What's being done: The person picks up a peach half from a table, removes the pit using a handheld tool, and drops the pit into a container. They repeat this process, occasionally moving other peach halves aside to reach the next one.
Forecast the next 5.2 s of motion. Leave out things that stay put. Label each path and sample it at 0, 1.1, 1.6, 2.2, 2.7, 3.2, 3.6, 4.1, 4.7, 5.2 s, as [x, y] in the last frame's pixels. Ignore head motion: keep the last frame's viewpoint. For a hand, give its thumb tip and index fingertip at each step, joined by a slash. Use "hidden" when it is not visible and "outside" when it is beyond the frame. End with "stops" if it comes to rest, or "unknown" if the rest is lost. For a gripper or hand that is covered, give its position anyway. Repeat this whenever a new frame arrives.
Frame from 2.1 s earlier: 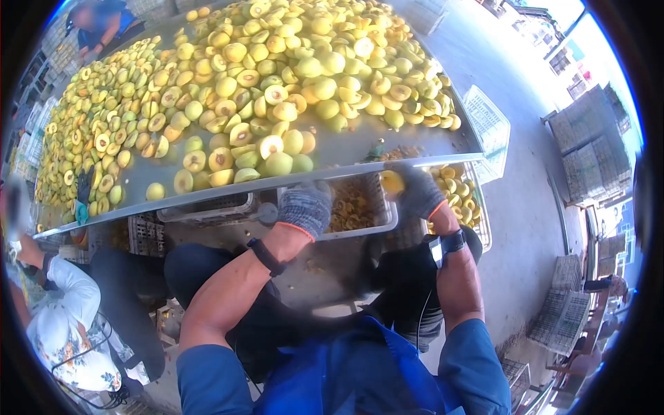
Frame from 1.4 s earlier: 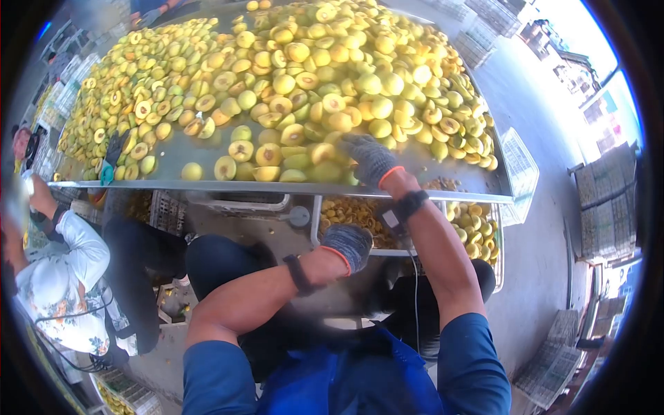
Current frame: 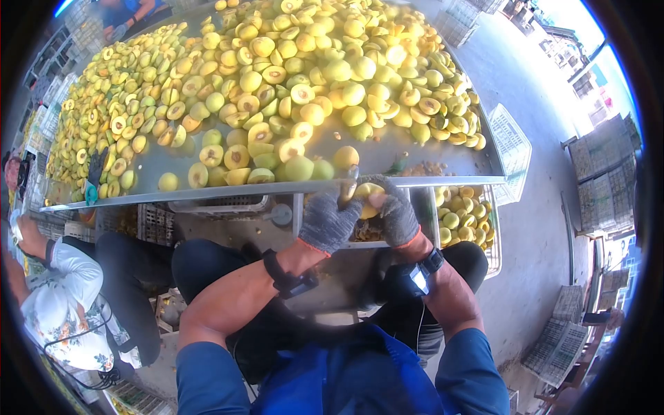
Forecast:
handheld pitting tool: [350, 185] [366, 208] [379, 230] [366, 208] [369, 216] [361, 209] [363, 217] [358, 228] [359, 233] [352, 225]
yellow peach half: [368, 198] [372, 195] [393, 187] [375, 194] [381, 212] [372, 202] [374, 206] [371, 211] [370, 217] [447, 197]
left hand: [361, 199]/[352, 188] [372, 220]/[361, 224] [375, 235]/[369, 241] [374, 220]/[359, 222] [373, 230]/[360, 229] [362, 215]/[359, 225] [367, 234]/[359, 239] [365, 221]/[360, 238] [361, 224]/[358, 241] [337, 225]/[327, 219]
right hand: [373, 195]/[363, 180] [389, 182]/[368, 180] [403, 163]/[381, 171] [392, 176]/[366, 192] [373, 186]/[368, 202] [377, 206]/[375, 177] [380, 212]/[374, 184] [376, 215]/[368, 189] [374, 225]/[364, 203] [445, 201]/[446, 182]

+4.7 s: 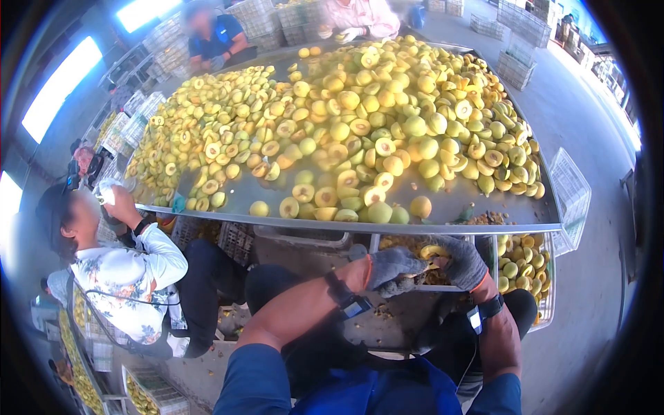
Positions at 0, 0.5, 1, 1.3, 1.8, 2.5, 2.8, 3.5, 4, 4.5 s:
handheld pitting tool: [423, 269] [419, 262] [414, 256] [412, 253] [421, 231] [434, 234] [434, 239] [436, 246] [433, 252] [429, 251]
yellow peach half: [434, 255] [502, 242] hidden hidden hidden hidden hidden hidden hidden hidden
orange-yellow peach half: [420, 207] [420, 207] [420, 206] [427, 189] [437, 223] [443, 229] [442, 231] [439, 238] [438, 244] [435, 243]
left hand: [425, 261]/[421, 276] [405, 264]/[398, 258] [408, 279]/[406, 276] [409, 259]/[404, 260] [423, 233]/[420, 231] [436, 239]/[431, 238] [436, 243]/[433, 241] [435, 251]/[431, 258] [433, 260]/[434, 261] [428, 257]/[433, 259]
right hand: [436, 263]/[430, 244] [501, 246]/[503, 229] [432, 212]/[424, 197] [430, 193]/[422, 180] [449, 210]/[431, 213] [443, 222]/[437, 220] [439, 232]/[440, 220] [436, 241]/[436, 223] [440, 235]/[440, 232] [434, 238]/[432, 223]

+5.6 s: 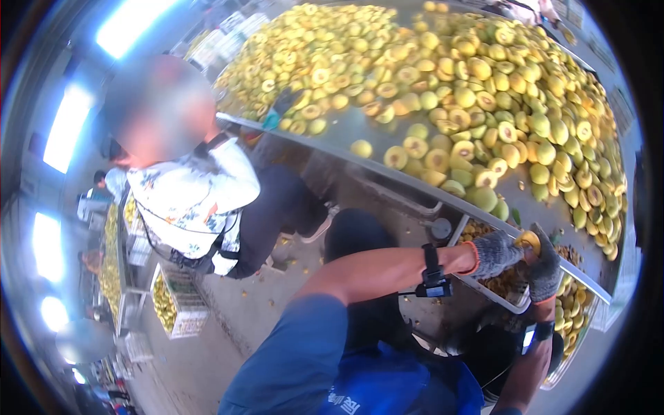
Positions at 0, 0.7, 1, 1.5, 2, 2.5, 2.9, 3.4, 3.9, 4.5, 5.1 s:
handheld pitting tool: [521, 247] [511, 244] [517, 240] [511, 248] [512, 247] [504, 249] [505, 266] [496, 260] [500, 251] [505, 236] [514, 241]
yellow peach half: [496, 167] [496, 167] [496, 167] [496, 167] [496, 167] [496, 167] [496, 167] [496, 167] [485, 180] [534, 208] [535, 229]
left hand: [520, 253]/[519, 255] [518, 251]/[518, 253] [520, 244]/[517, 247] [519, 251]/[520, 244] [514, 250]/[508, 267] [497, 260]/[501, 252] [514, 257]/[506, 270] [496, 268]/[486, 261] [478, 270]/[476, 267] [503, 244]/[503, 236] [513, 251]/[514, 234]
right hand: [526, 248]/[534, 227] [521, 244]/[527, 228] [522, 239]/[530, 223] [515, 246]/[529, 234] [523, 244]/[534, 225] [520, 252]/[524, 230] [526, 268]/[531, 241] [575, 317]/[585, 298] [491, 189]/[488, 163] [539, 213]/[539, 194] [534, 242]/[537, 216]

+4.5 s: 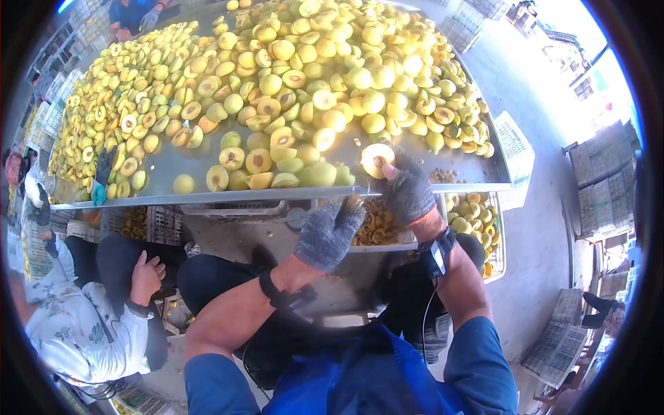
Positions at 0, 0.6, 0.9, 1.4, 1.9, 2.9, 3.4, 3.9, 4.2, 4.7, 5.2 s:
handheld pitting tool: [358, 202] [370, 201] [383, 211] [355, 201] [367, 204] [384, 218] [382, 215] [382, 227] [378, 224] [377, 224] [379, 210]
yellow peach half: [378, 160] [388, 178] [397, 181] [370, 188] [376, 189] [392, 209] [391, 198] [396, 209] [390, 203] [384, 199] [384, 192]
left hand: [359, 211]/[356, 202] [375, 210]/[367, 196] [380, 220]/[376, 203] [357, 212]/[351, 198] [372, 216]/[364, 205] [381, 226]/[383, 234] [384, 225]/[382, 221] [383, 218]/[383, 234] [378, 218]/[378, 229] [376, 216]/[378, 228] [377, 224]/[375, 227]
right hand: [385, 164]/[377, 145] [393, 191]/[384, 167] [405, 190]/[387, 165] [380, 198]/[376, 166] [395, 186]/[374, 172] [393, 188]/[380, 200] [397, 204]/[390, 177] [403, 213]/[391, 188] [394, 209]/[389, 183] [386, 208]/[384, 181] [385, 197]/[390, 176]

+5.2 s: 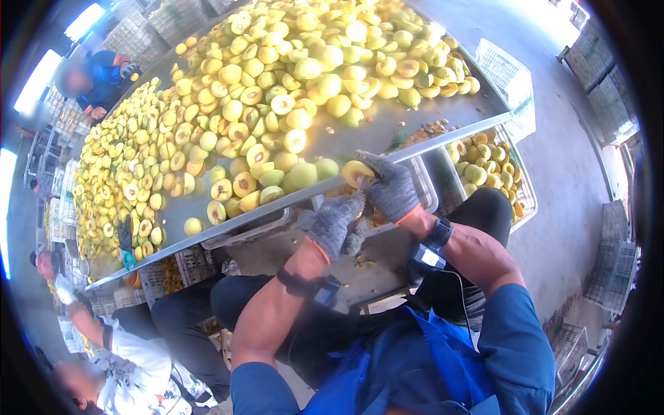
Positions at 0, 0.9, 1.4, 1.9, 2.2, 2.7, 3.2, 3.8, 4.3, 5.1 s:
handheld pitting tool: [361, 193] [341, 203] [361, 213] [345, 217] [329, 197] [360, 183] [369, 185] [367, 178] [375, 191] [366, 202]
yellow peach half: [358, 173] [417, 178] [460, 145] hidden hidden hidden hidden hidden hidden hidden
yellow peach half: [296, 141] [296, 141] [296, 141] [296, 146] [346, 140] [365, 166] [374, 169] [372, 166] [375, 173] [387, 160]
left hand: [363, 207]/[364, 210] [352, 212]/[340, 213] [362, 225]/[359, 225] [343, 228]/[342, 227] [334, 203]/[328, 197] [358, 193]/[355, 183] [372, 191]/[368, 192] [367, 186]/[370, 193] [374, 192]/[378, 200] [360, 193]/[375, 205]
right hand: [360, 179]/[359, 156] [414, 178]/[415, 160] [454, 141]/[452, 128] [297, 147]/[288, 136] [336, 145]/[333, 129] [366, 177]/[362, 146] [380, 172]/[366, 142] [380, 177]/[371, 145] [381, 177]/[367, 151] [395, 179]/[384, 140]

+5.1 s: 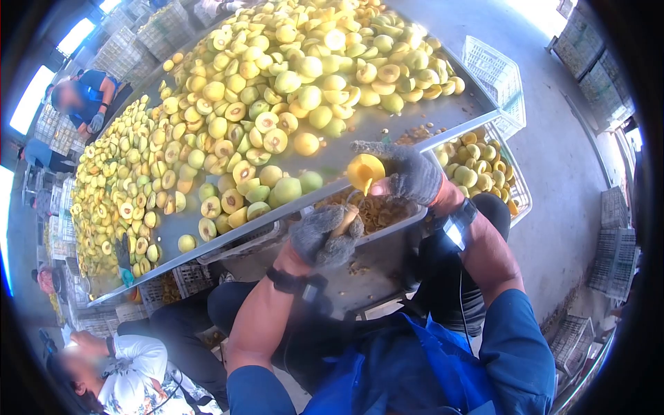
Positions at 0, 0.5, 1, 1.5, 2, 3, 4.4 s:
handheld pitting tool: [345, 216] [334, 189] [327, 193] [354, 208] [345, 207] [324, 202] [345, 195]
yellow peach half: [365, 172] [357, 181] [390, 160] hidden hidden hidden hidden
orange-yellow peach half: [306, 143] [306, 143] [306, 143] [306, 143] [306, 143] [338, 174] [350, 177]
left hand: [339, 208]/[355, 218] [352, 191]/[344, 186] [346, 198]/[335, 191] [363, 215]/[352, 214] [359, 252]/[354, 252] [327, 212]/[331, 212] [344, 201]/[354, 210]
right hand: [372, 192]/[360, 153] [361, 202]/[350, 163] [385, 185]/[395, 139] [496, 166]/[505, 145] [320, 157]/[311, 140] [330, 187]/[323, 169] [351, 187]/[338, 149]

